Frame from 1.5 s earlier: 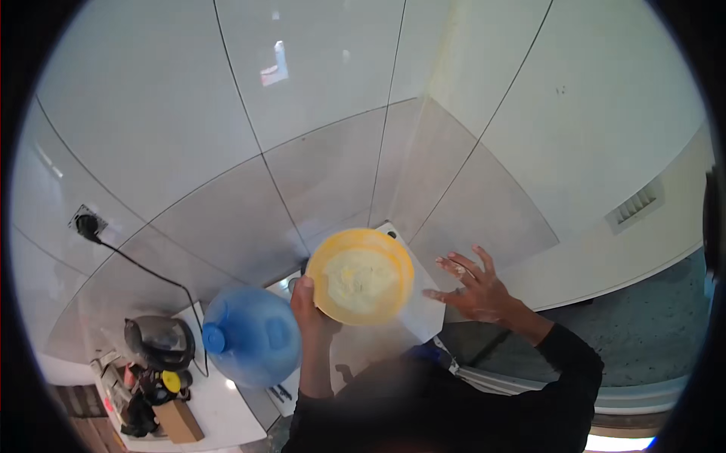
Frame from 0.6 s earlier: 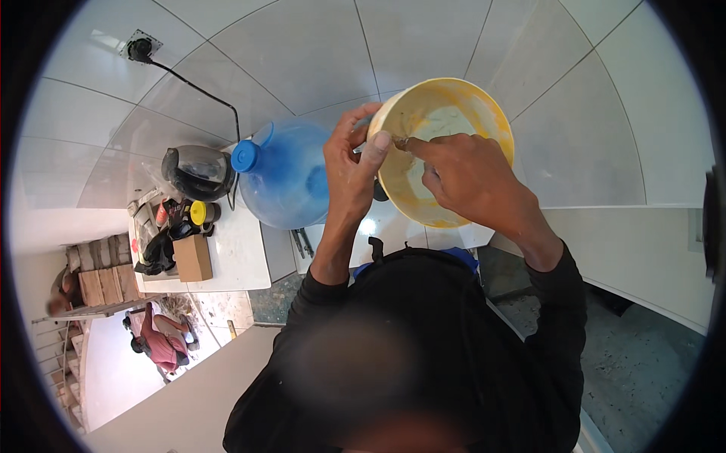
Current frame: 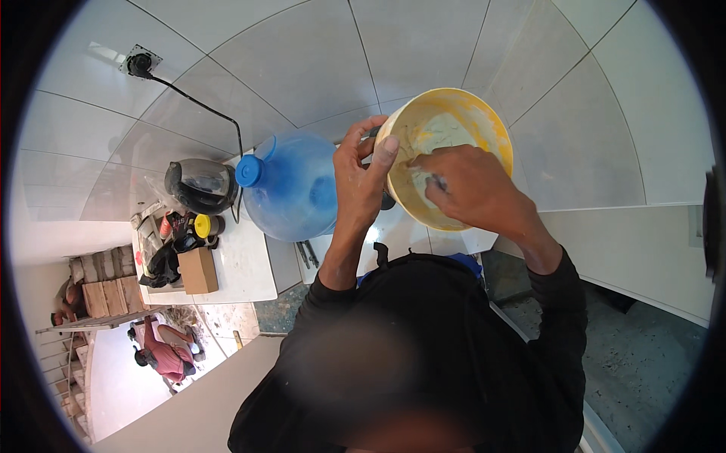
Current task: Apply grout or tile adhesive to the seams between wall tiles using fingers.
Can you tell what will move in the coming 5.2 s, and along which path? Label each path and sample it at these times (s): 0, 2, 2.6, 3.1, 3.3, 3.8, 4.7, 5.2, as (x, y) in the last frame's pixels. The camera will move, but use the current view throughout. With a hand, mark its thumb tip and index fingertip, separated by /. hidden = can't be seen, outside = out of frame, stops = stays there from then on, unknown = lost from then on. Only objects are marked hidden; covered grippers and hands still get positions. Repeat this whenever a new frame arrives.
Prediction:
yellow plastic grout tub: (445, 159) (453, 160) (442, 149) (441, 144) (444, 143) stops
left hand: (395, 136)/(384, 118) (420, 161)/(387, 125) (384, 143)/(375, 126) (394, 140)/(386, 128) (400, 137)/(392, 126) (403, 140)/(396, 126) (404, 144)/(396, 128) (409, 140)/(401, 124)
right hand: (433, 181)/(412, 165) (433, 145)/(433, 117) (524, 92)/(508, 47) unknown

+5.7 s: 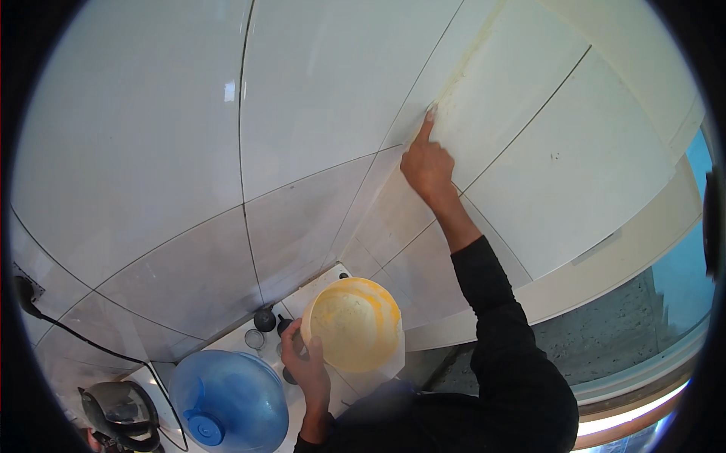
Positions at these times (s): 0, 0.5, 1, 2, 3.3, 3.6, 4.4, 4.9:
yellow plastic grout tub: (352, 325) (353, 326) (341, 333) (359, 335) (347, 315) (340, 314) (330, 304) (327, 329)
left hand: (318, 337)/(301, 324) (316, 339)/(300, 324) (304, 347)/(289, 331) (337, 355)/(285, 327) (297, 323)/(289, 313) (287, 317)/(291, 316) (281, 320)/(273, 309) (287, 342)/(273, 329)
right hand: (414, 152)/(442, 112) (446, 105)/(464, 64) (398, 189)/(416, 147) (448, 334)/(431, 317) (412, 343)/(392, 326) (410, 347)/(392, 332) (412, 316)/(388, 297) (399, 166)/(430, 135)

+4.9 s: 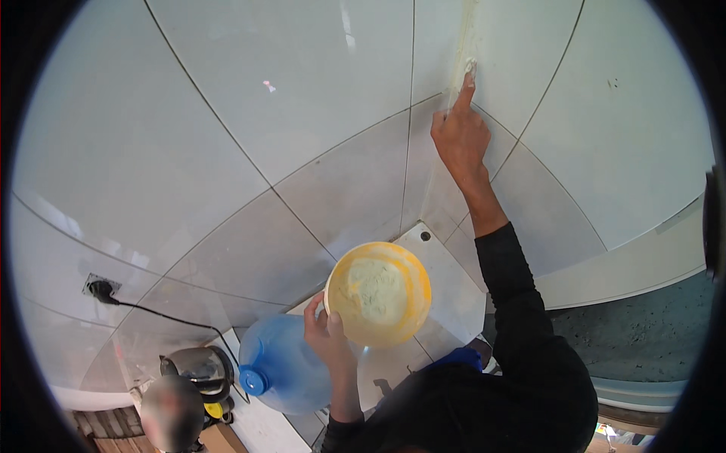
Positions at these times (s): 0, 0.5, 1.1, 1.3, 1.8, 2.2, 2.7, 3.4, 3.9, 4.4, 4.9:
yellow plastic grout tub: (378, 294) (390, 291) (397, 290) (400, 289) (400, 290) (403, 289) (402, 288) (376, 281) (392, 293) stops
left hand: (332, 307)/(328, 294) (349, 300)/(342, 287) (362, 302)/(351, 287) (366, 302)/(354, 285) (367, 301)/(356, 286) (371, 302)/(357, 285) (369, 300)/(358, 286) (322, 291)/(329, 278) (342, 304)/(338, 290) (348, 304)/(341, 293) (347, 307)/(341, 296)
right hand: (447, 115)/(471, 76) (458, 93)/(472, 52) (473, 90)/(480, 38) (469, 92)/(476, 43) (472, 128)/(473, 78) (484, 93)/(478, 40) (473, 154)/(469, 107) (501, 295)/(482, 277) (456, 145)/(470, 96) (439, 134)/(461, 91) (441, 156)/(457, 117)

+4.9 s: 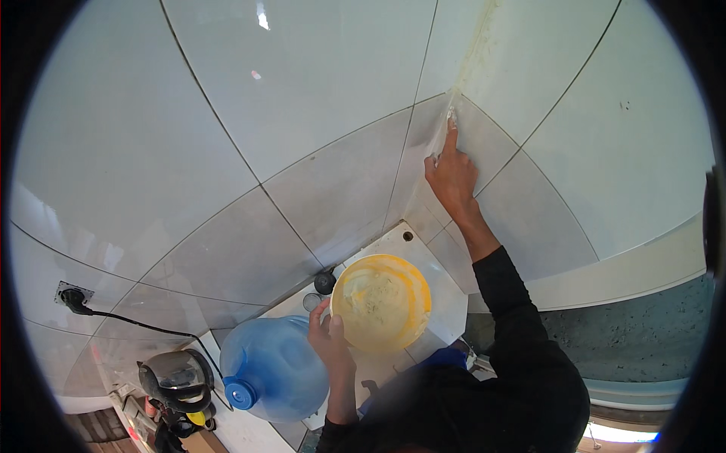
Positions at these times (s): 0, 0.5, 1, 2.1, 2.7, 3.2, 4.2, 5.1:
yellow plastic grout tub: (381, 302) (381, 302) (376, 291) (402, 380) outside outside outside (381, 402)
left hand: (335, 312)/(327, 300) (336, 311)/(328, 299) (328, 302)/(328, 293) (375, 405)/(352, 393) outside outside outside (335, 445)/(313, 410)
right hand: (434, 157)/(454, 118) (433, 154)/(450, 114) (440, 315)/(418, 281) (463, 315)/(447, 308) outside outside outside (437, 397)/(382, 385)

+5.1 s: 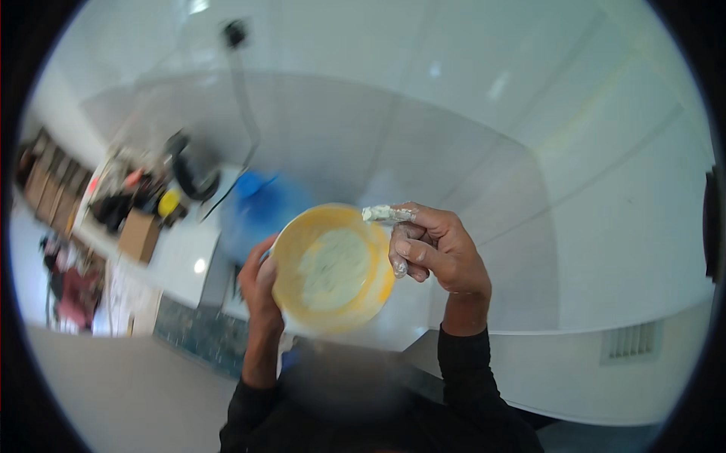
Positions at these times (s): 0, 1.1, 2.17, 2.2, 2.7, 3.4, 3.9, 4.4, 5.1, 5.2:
yellow plastic grout tub: (334, 268) (403, 249) (401, 248) (401, 247) (401, 250) (401, 249) (400, 248) (404, 252) stops
left hand: (274, 257)/(283, 234) (380, 222)/(387, 212) (376, 220)/(383, 213) (376, 220)/(383, 213) (377, 223)/(383, 217) (377, 221)/(383, 219) (378, 223)/(383, 218) (382, 226)/(387, 221) stops
right hand: (401, 243)/(379, 204) (618, 121)/(626, 89) (607, 111)/(621, 88) (606, 113)/(619, 90) (617, 107)/(628, 81) (597, 120)/(614, 98) (567, 152)/(583, 125) (618, 118)/(627, 92) (583, 160)/(585, 131) (574, 169)/(576, 140)

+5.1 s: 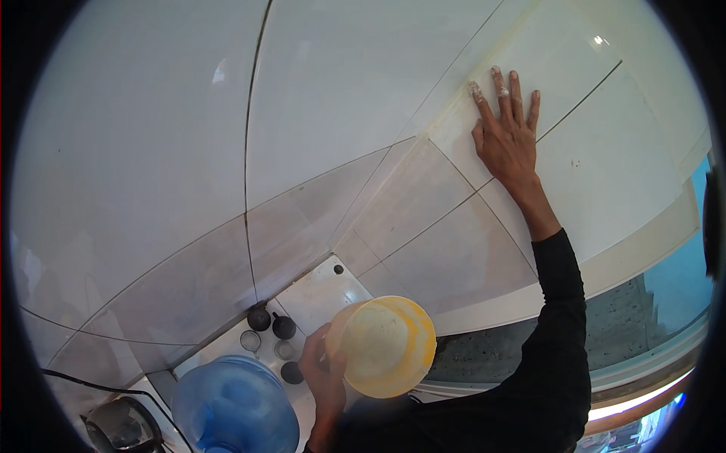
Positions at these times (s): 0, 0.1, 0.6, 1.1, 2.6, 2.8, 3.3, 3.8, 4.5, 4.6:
yellow plastic grout tub: (381, 345) (382, 346) (361, 328) (348, 327) (365, 341) (365, 340) (346, 331) (362, 340) (412, 366) (414, 365)
left hand: (345, 350)/(329, 327) (345, 350)/(329, 327) (306, 333)/(310, 321) (287, 340)/(290, 318) (314, 345)/(312, 329) (312, 344)/(312, 328) (289, 334)/(298, 322) (334, 364)/(292, 329) (386, 388)/(338, 345) (389, 383)/(343, 343)
right hand: (484, 120)/(476, 86) (476, 133)/(467, 100) (437, 304)/(410, 295) (496, 235)/(485, 216) (484, 74)/(499, 40) (464, 113)/(476, 78) (428, 322)/(396, 332) (451, 322)/(448, 306) (390, 370)/(369, 352) (389, 368)/(368, 353)

